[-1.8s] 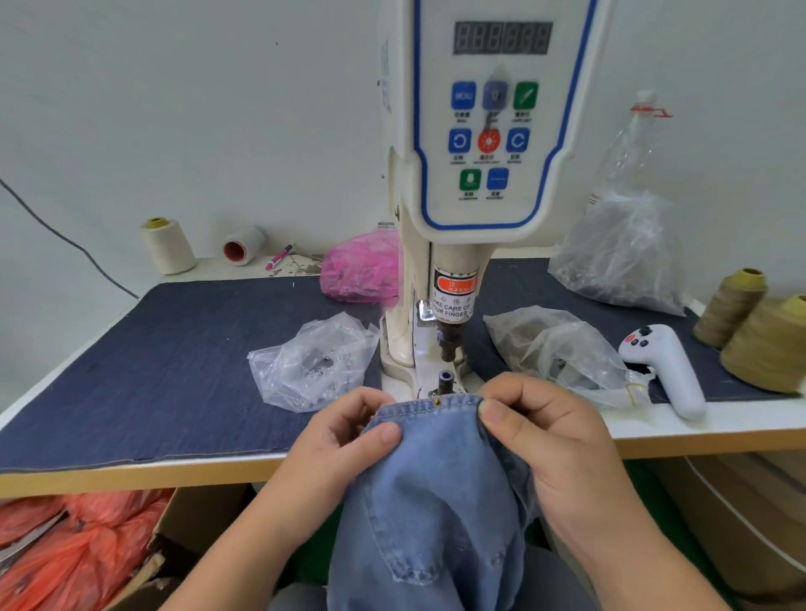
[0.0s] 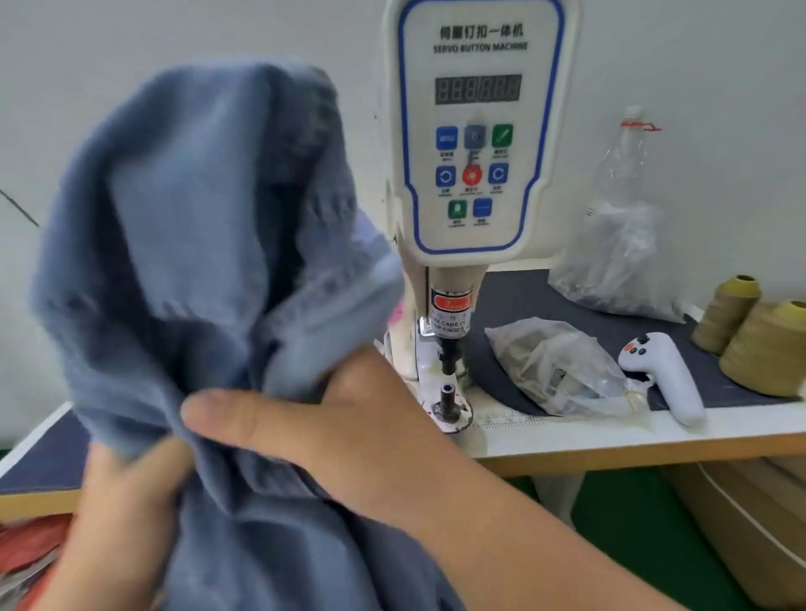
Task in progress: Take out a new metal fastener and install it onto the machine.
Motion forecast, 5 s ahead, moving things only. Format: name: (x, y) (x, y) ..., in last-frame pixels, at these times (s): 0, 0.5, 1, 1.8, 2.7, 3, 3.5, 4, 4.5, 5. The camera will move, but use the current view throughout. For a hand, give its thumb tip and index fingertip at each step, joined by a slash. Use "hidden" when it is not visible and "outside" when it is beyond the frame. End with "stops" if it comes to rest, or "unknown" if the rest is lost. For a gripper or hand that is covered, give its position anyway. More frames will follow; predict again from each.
small metal fastener back: hidden hidden hidden hidden (391, 362) (432, 377) (448, 384) stops

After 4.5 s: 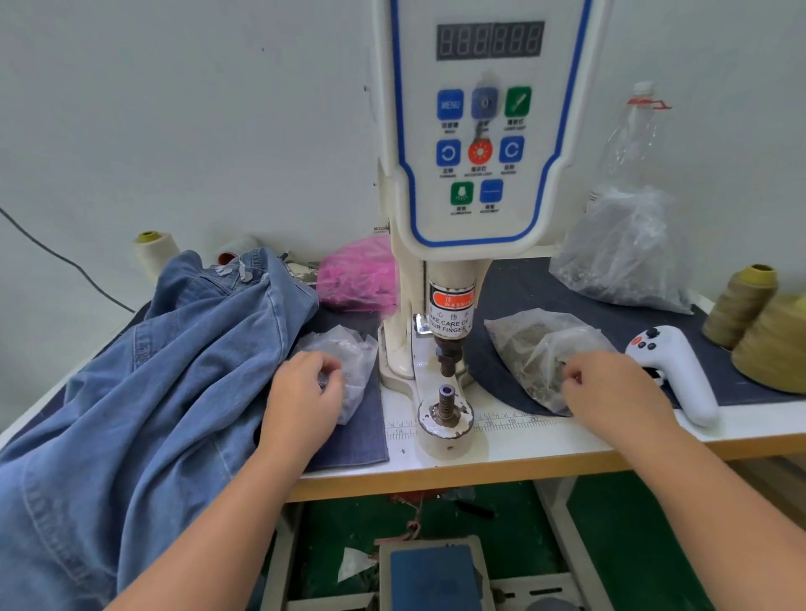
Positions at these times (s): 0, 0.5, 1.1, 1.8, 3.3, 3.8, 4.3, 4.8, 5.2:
right hand: (582, 379)/(571, 393) (557, 375)/(543, 388) (538, 360)/(528, 371) (578, 361)/(565, 369) (459, 371)/(462, 366) (470, 370)/(469, 367) (455, 388)/(452, 373) (463, 371)/(462, 361) (457, 386)/(454, 373)

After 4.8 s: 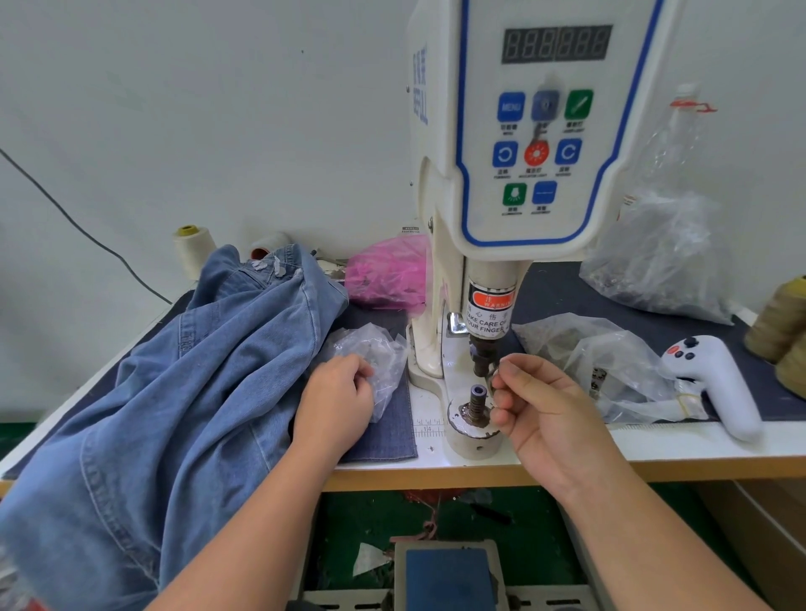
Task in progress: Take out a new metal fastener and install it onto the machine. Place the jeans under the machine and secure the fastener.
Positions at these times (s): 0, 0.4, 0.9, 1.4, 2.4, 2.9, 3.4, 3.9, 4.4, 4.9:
blue denim jeans: (183, 422) (183, 422) (183, 422) (183, 422) (202, 374) (278, 345) (368, 445) (446, 527) (468, 574) (442, 542)
left hand: (357, 375)/(370, 372) (357, 377)/(369, 372) (355, 378)/(368, 373) (355, 378)/(368, 373) (272, 332)/(249, 311) (281, 319)/(245, 263) (335, 499)/(348, 395) (358, 570)/(424, 451) (418, 411)/(432, 406) (457, 382)/(438, 400)
right hand: (497, 371)/(497, 361) (489, 386)/(488, 373) (482, 377)/(486, 359) (490, 395)/(498, 365) (508, 426)/(501, 411) (486, 422)/(476, 421) (564, 356)/(516, 369) (576, 439)/(556, 395) (512, 452)/(514, 441) (466, 531)/(462, 442)

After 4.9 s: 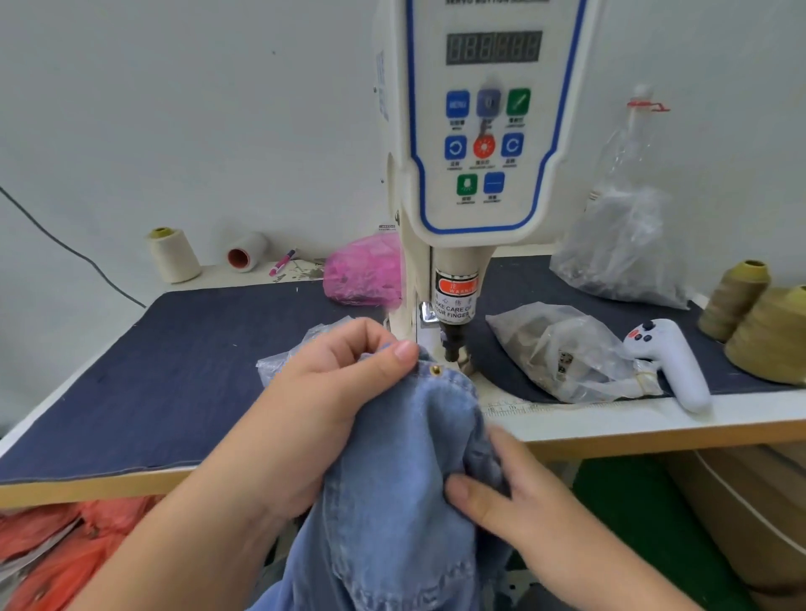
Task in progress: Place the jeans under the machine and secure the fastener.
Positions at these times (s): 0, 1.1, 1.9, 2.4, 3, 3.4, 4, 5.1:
blue denim jeans: (403, 498) (462, 498) (473, 508) (492, 506) (448, 508) (501, 510) (473, 491) (453, 466)
left hand: (420, 358)/(403, 376) (435, 412)/(428, 405) (430, 474)/(445, 419) (432, 431)/(442, 416) (431, 379)/(454, 382) (463, 497)/(501, 457) (447, 446)/(441, 445) (432, 394)/(443, 392)
right hand: (433, 498)/(434, 422) (523, 423)/(476, 418) (570, 383)/(573, 368) (606, 355)/(490, 412) (521, 446)/(495, 433) (557, 389)/(544, 396) (520, 495)/(465, 421) (470, 392)/(461, 376)

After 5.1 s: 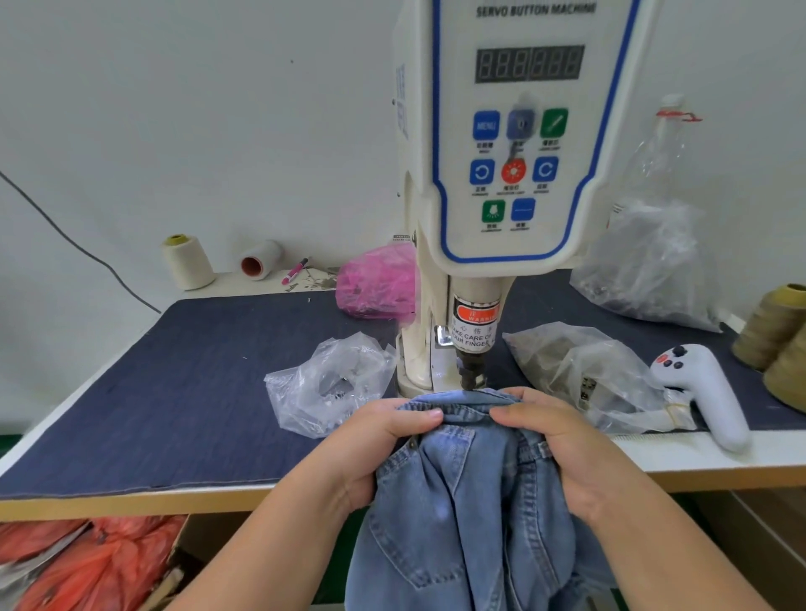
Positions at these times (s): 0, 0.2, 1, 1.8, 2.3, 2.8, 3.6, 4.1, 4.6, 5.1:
blue denim jeans: (469, 510) (468, 510) (461, 501) (460, 496) (460, 498) (457, 502) (458, 489) (459, 492) (458, 488) (459, 505)
small brass fastener cap: hidden hidden hidden hidden hidden hidden hidden (468, 401) (467, 401) (483, 423)
left hand: (446, 424)/(457, 419) (444, 432)/(457, 421) (436, 446)/(448, 409) (446, 403)/(449, 392) (443, 405)/(449, 390) (446, 408)/(453, 393) (448, 411)/(452, 396) (446, 410)/(452, 396) (444, 411)/(448, 395) (451, 408)/(457, 407)
right hand: (487, 425)/(477, 404) (488, 427)/(484, 399) (502, 441)/(502, 386) (482, 387)/(479, 364) (480, 392)/(482, 369) (482, 398)/(485, 370) (480, 394)/(484, 368) (481, 394)/(485, 368) (480, 393)/(484, 367) (492, 400)/(495, 372)

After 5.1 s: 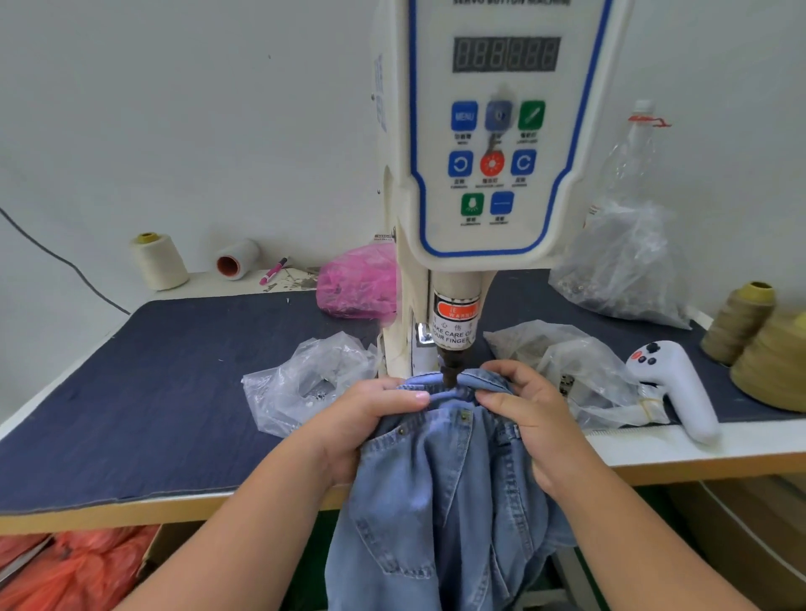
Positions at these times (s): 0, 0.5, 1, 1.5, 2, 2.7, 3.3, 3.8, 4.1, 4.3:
blue denim jeans: (441, 504) (445, 528) (435, 486) (529, 515) (441, 509) (408, 514) (397, 484) (371, 517) (403, 501) (441, 525)
small brass fastener cap: (465, 421) (495, 542) (457, 494) hidden hidden hidden hidden hidden hidden hidden
left hand: (432, 406)/(439, 406) (437, 434)/(442, 427) (358, 342)/(363, 339) (507, 552)/(497, 490) (425, 483)/(434, 448) (328, 426)/(338, 397) outside/(518, 543) outside/(370, 507) (345, 569)/(314, 446) outside/(393, 504)
right hand: (474, 397)/(476, 370) (492, 524)/(492, 436) (553, 573)/(528, 491) (573, 469)/(499, 413) (464, 465)/(492, 369) (531, 583)/(490, 463) outside/(391, 541) (451, 491)/(483, 443) (423, 599)/(399, 431) (462, 590)/(433, 483)

